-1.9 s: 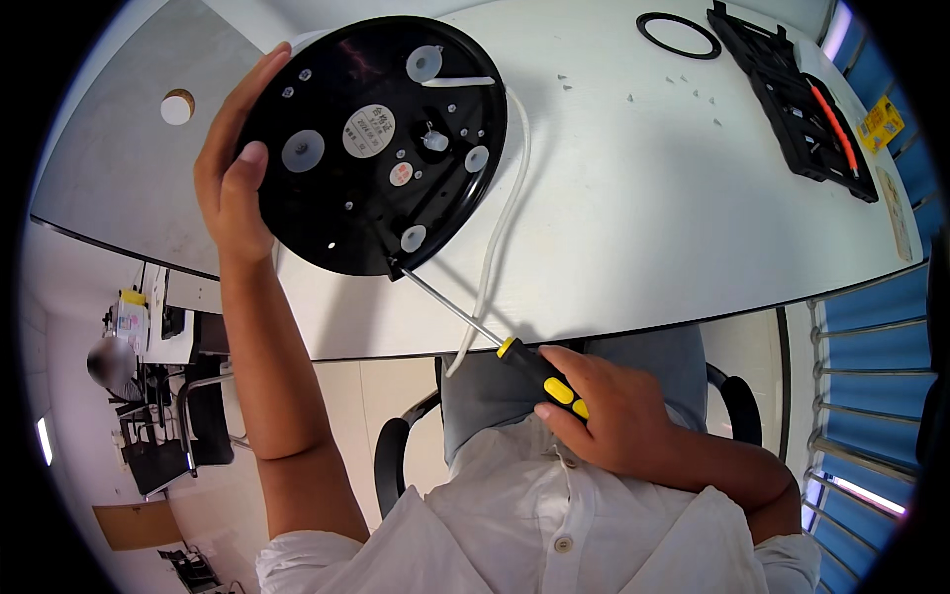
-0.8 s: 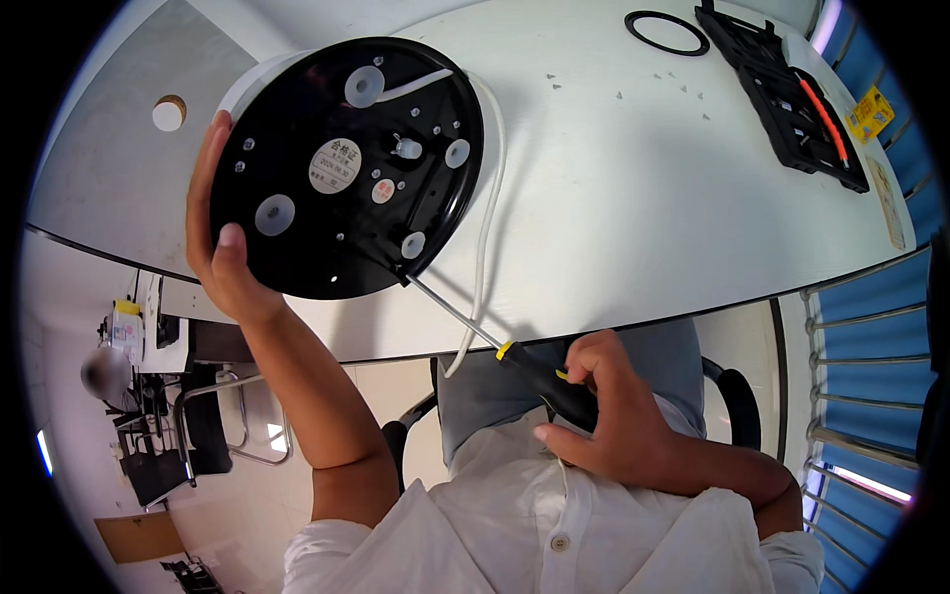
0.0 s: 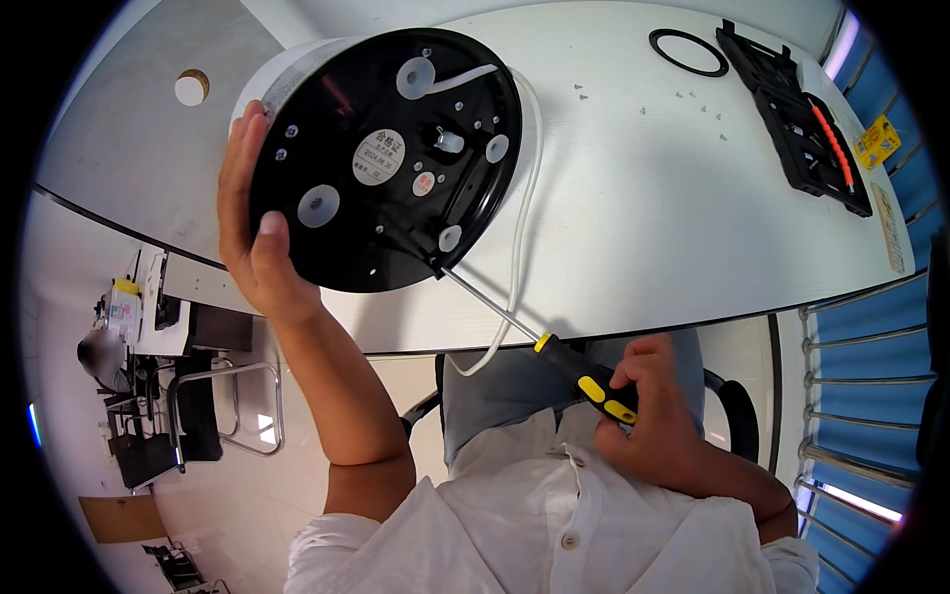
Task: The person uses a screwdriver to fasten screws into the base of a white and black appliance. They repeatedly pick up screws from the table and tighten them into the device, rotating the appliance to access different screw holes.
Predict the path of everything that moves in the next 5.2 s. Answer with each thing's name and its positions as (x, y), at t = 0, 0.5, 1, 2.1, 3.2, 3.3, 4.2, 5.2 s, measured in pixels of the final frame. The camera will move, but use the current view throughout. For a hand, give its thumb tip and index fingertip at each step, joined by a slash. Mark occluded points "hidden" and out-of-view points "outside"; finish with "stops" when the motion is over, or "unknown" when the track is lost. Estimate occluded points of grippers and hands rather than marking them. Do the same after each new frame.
black and yellow screwdriver: (545, 343) (556, 337) (563, 330) (572, 317) (570, 322) stops
left hand: (275, 212)/(252, 119) (289, 194)/(265, 104) (292, 192)/(263, 105) (278, 207)/(261, 117) (288, 204)/(265, 114) (288, 202)/(261, 115) (286, 210)/(264, 118) (301, 204)/(279, 108)
right hand: (606, 414)/(615, 377) (605, 410)/(630, 371) (615, 403)/(640, 350) (639, 390)/(662, 342) (626, 389)/(651, 341) (621, 398)/(647, 347) (617, 388)/(639, 345) (607, 383)/(620, 352)

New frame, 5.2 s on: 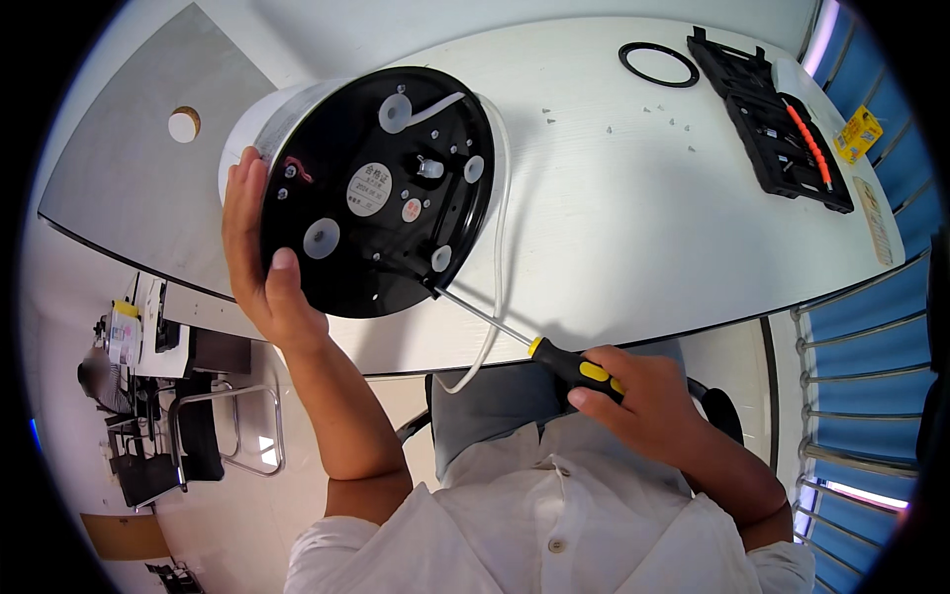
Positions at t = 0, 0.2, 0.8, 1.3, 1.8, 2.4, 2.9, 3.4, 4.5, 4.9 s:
white and black appliance: (365, 189) (365, 188) (375, 174) (381, 168) (379, 161) (398, 131) stops
black and yellow screwdriver: (536, 347) (540, 349) (750, 160) (756, 165) (753, 166) (748, 168) (734, 214) (695, 307) (774, 185) (764, 197)
small silver screw: (609, 131) (609, 131) (609, 131) (609, 131) (609, 131) (594, 131) (611, 113) (559, 205) (619, 144) (632, 131)
left hand: (283, 247)/(260, 159) (287, 241)/(261, 158) (325, 198)/(293, 130) (373, 106)/(336, 70) (390, 65)/(353, 34) (585, 120)/(590, 117) (604, 100)/(611, 128) (551, 186)/(559, 217) (640, 153)/(641, 153) (548, 118)/(550, 118)
right hand: (575, 398)/(590, 368) (581, 406)/(598, 372) (766, 209)/(764, 198) (772, 215)/(767, 204) (768, 223)/(765, 209) (766, 222)/(760, 212) (752, 273)/(758, 244) (720, 361)/(729, 318) (784, 238)/(790, 226) (776, 249)/(784, 232)

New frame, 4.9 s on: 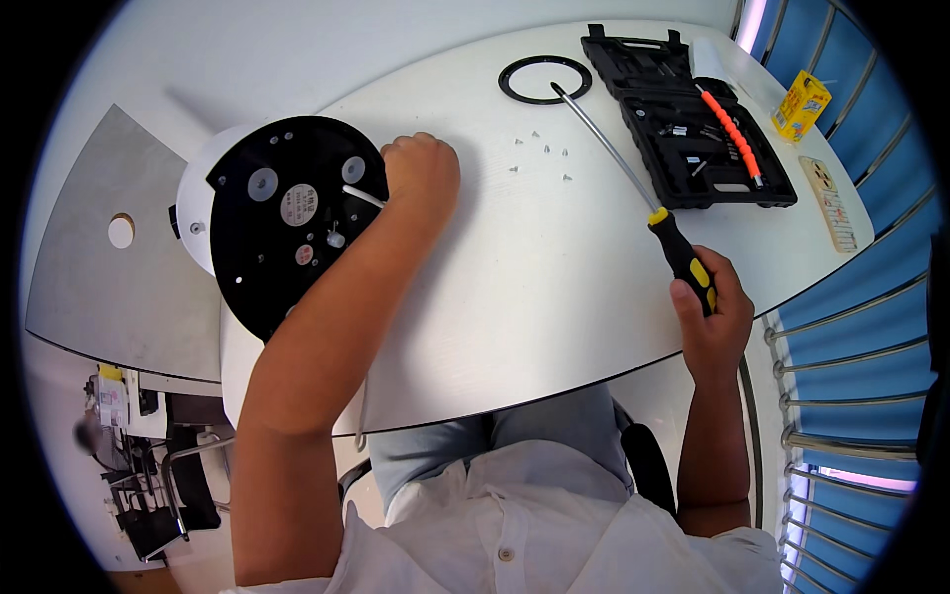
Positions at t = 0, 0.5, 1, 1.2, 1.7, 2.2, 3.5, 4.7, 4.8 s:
white and black appliance: (282, 217) (282, 217) (282, 217) (282, 217) (282, 217) (282, 217) (249, 277) (300, 233) (299, 234)
black and yellow screwdriver: (658, 217) (654, 219) (659, 259) (586, 358) (551, 402) (527, 415) (416, 394) (405, 393) (405, 393)
small silver screw: hidden hidden hidden (363, 274) (316, 348) (360, 334) (306, 347) (301, 338) (300, 338)
left hand: (422, 171)/(425, 170) (418, 179)/(420, 181) (413, 179)/(429, 182) (348, 270)/(373, 261) (308, 339)/(327, 332) (304, 376)/(350, 312) (144, 288)/(167, 233) (253, 188)/(267, 156) (254, 190)/(267, 159)
right hand: (675, 279)/(691, 252) (670, 282)/(688, 254) (669, 327)/(687, 281) (609, 418)/(624, 364) (581, 451)/(595, 406) (564, 465)/(569, 421) (464, 439)/(466, 403) (447, 440)/(451, 409) (446, 439)/(451, 408)

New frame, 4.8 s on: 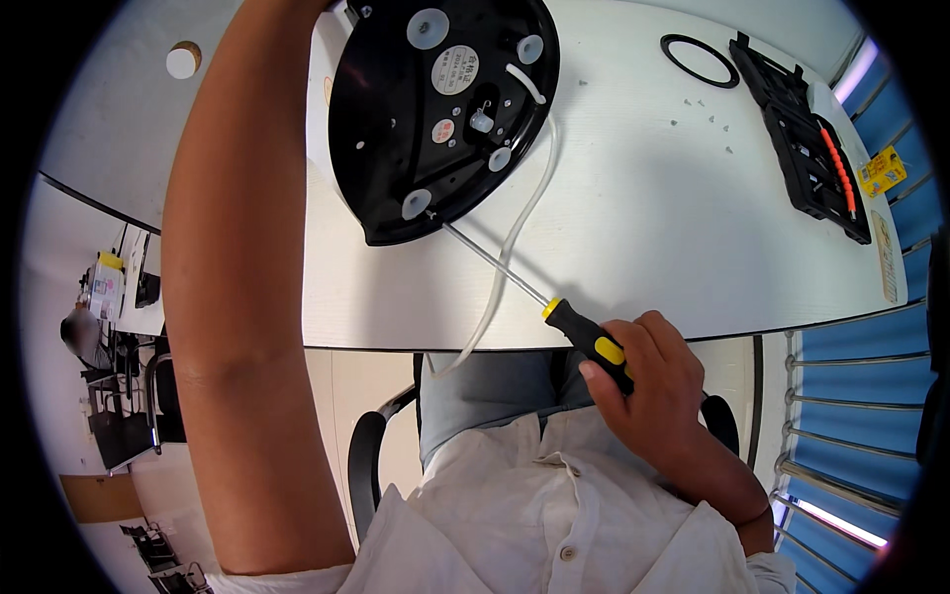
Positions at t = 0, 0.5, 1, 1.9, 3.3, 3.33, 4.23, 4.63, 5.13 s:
white and black appliance: (430, 107) (433, 105) (438, 106) (440, 99) (453, 100) (451, 100) (441, 100) stops
black and yellow screwdriver: (552, 309) (543, 308) (537, 314) (552, 289) (552, 293) (552, 294) (547, 292) (532, 310) (532, 306)
left hand: (436, 23)/(451, 5) (440, 24)/(448, 14) (449, 16)/(457, 5) (456, 11)/(457, 6) outside outside outside stops
right hand: (590, 371)/(611, 333) (579, 369)/(601, 332) (583, 385)/(597, 341) (617, 361)/(635, 319) (605, 358)/(638, 319) (603, 361)/(636, 321) (605, 370)/(639, 319) (586, 397)/(618, 365) (575, 403)/(614, 351)

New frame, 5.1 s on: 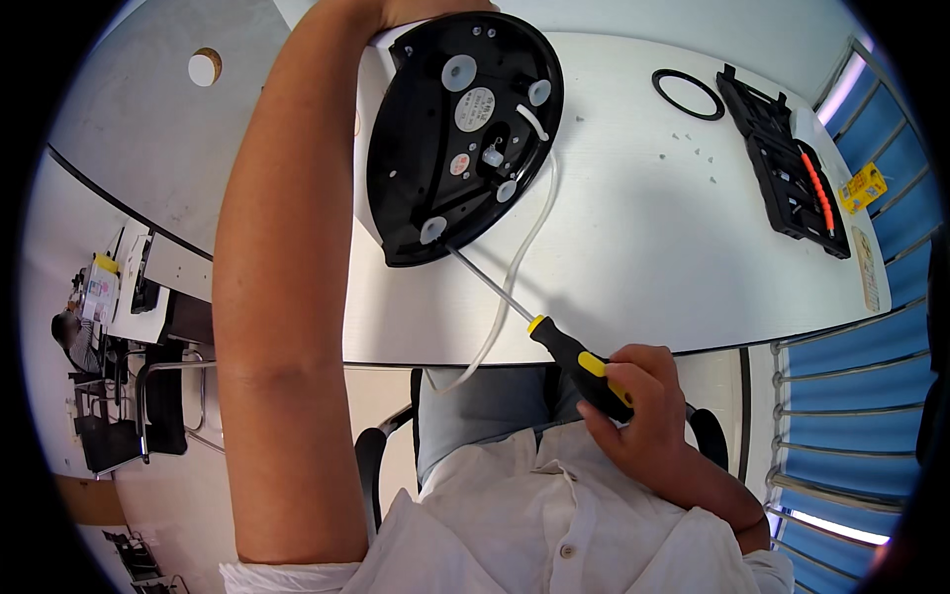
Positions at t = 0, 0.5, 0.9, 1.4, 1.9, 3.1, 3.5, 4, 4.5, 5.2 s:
white and black appliance: (451, 129) (449, 131) (453, 129) (450, 131) (449, 132) (442, 150) (437, 151) (422, 160) (422, 142) (422, 142)
black and yellow screwdriver: (536, 324) (542, 322) (542, 324) (534, 331) (532, 333) (517, 356) (529, 356) (535, 354) (786, 227) (787, 234)
left hand: (473, 39)/(466, 34) (471, 39)/(464, 35) (473, 36)/(465, 34) (470, 34)/(468, 31) (469, 35)/(461, 34) (469, 33)/(462, 37) (465, 19)/(449, 32) (440, 31)/(432, 39) (592, 2)/outside (637, 128)/(648, 121)
right hand: (574, 411)/(610, 362) (590, 381)/(615, 361) (583, 392)/(615, 372) (580, 406)/(602, 367) (587, 390)/(585, 377) (555, 418)/(561, 383) (562, 421)/(576, 373) (580, 420)/(582, 377) (781, 284)/(780, 263) (782, 292)/(784, 267)

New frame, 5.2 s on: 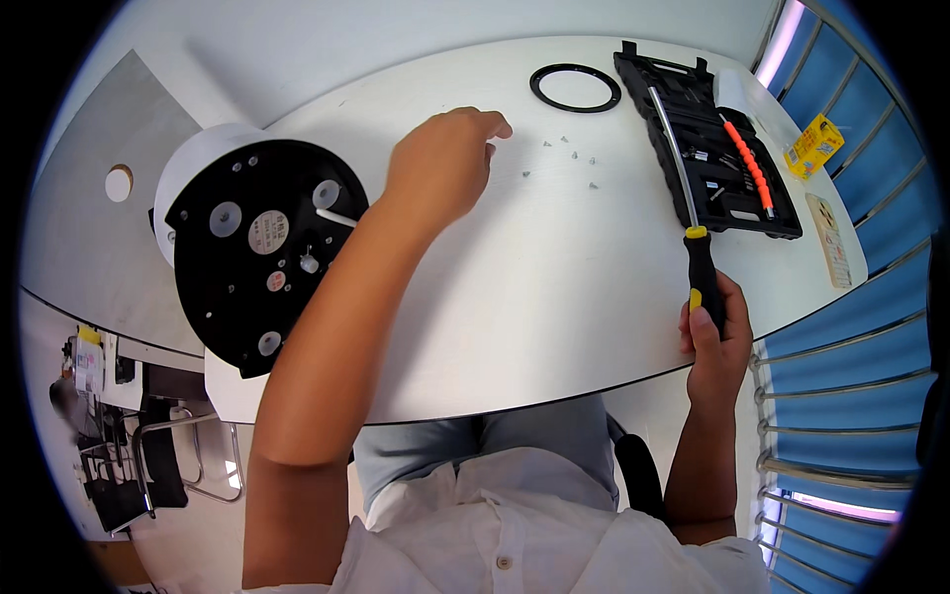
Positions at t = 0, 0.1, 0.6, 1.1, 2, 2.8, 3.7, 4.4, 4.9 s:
black and yellow screwdriver: (696, 233) (691, 238) (681, 250) (675, 253) (675, 253) (672, 258) (646, 306) (536, 413) (534, 421)
small silver screw: (435, 154) (435, 154) (435, 154) (435, 154) hidden (492, 153) hidden (359, 404) (360, 414)
left hand: (480, 154)/(497, 141) (495, 144)/(512, 137) (542, 136)/(561, 134) (540, 154)/(553, 156) (453, 142)/(466, 145) (473, 152)/(482, 151) (474, 226)/(465, 236) (352, 402)/(352, 406) (354, 410)/(352, 409)
right hand: (693, 308)/(699, 273) (688, 312)/(696, 277) (678, 323)/(693, 282) (672, 323)/(692, 280) (669, 325)/(691, 280) (665, 329)/(690, 282) (656, 365)/(668, 317) (586, 441)/(575, 400) (586, 445)/(569, 409)

